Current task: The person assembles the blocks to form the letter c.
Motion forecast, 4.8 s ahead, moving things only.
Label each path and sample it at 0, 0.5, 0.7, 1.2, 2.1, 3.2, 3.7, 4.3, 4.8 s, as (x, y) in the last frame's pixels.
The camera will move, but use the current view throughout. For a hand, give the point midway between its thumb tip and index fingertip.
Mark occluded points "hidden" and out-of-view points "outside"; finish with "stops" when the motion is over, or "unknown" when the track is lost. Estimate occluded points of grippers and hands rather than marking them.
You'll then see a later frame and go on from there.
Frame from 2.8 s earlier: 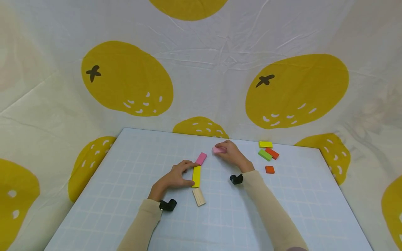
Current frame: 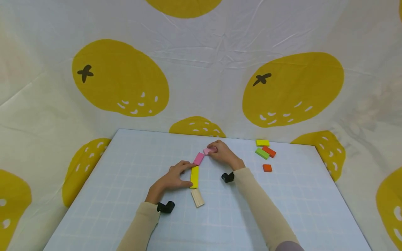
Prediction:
right hand: (207, 152) (206, 152) (206, 152) (205, 152) (205, 152) (222, 147) (244, 149) (256, 152) (258, 153)

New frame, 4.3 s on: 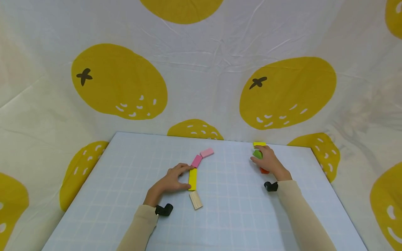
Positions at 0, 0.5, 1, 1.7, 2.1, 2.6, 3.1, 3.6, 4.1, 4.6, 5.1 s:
green block: (258, 154) (258, 155) (258, 156) (258, 157) (258, 156) (256, 157) (253, 158) (249, 161) (247, 164) (245, 167) (244, 170)
right hand: (254, 153) (255, 154) (256, 157) (257, 157) (257, 158) (255, 157) (250, 158) (247, 161) (244, 163) (243, 167) (241, 170)

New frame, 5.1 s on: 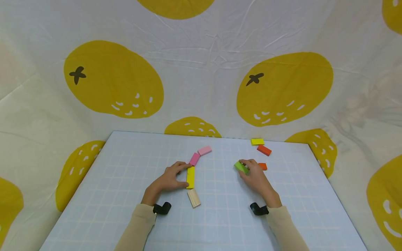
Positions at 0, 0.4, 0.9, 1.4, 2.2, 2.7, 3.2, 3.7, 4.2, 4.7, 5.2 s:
green block: (242, 167) (240, 172) (239, 174) (237, 177) (230, 185) (227, 186) (224, 188) (220, 192) (217, 197) (214, 202) (210, 208)
right hand: (239, 168) (238, 172) (237, 174) (235, 177) (227, 185) (224, 187) (220, 189) (216, 194) (213, 199) (210, 205) (205, 212)

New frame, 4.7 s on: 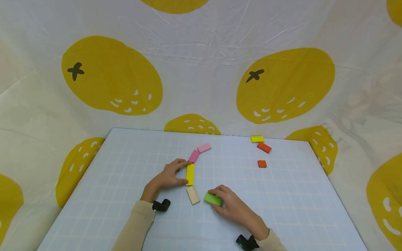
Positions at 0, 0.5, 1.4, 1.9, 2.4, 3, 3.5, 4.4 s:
green block: (213, 199) (209, 205) (207, 207) stops
right hand: (209, 202) (204, 209) (202, 212) (201, 212) (208, 199) (228, 170) (243, 150) (257, 140)

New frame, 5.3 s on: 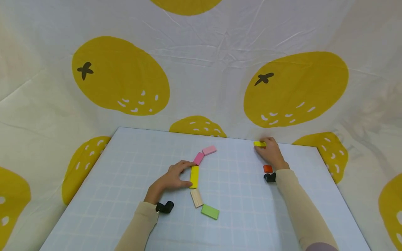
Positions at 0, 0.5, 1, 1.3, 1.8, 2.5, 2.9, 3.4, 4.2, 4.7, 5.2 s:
short yellow block: (260, 144) (258, 143) (255, 143) (253, 143) (250, 143) (241, 144) (239, 143) (237, 144) (232, 146) (230, 147) (227, 149)
right hand: (259, 145) (256, 144) (253, 145) (251, 145) (247, 145) (238, 146) (235, 146) (233, 146) (228, 147) (226, 148) (223, 150)

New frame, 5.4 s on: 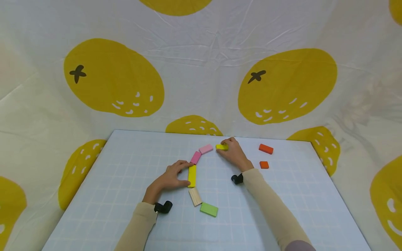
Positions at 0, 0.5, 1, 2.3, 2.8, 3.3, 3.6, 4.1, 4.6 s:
right hand: (218, 148) (221, 147) (219, 147) (218, 148) (219, 147) (239, 142) (252, 144) (263, 146) (265, 148)

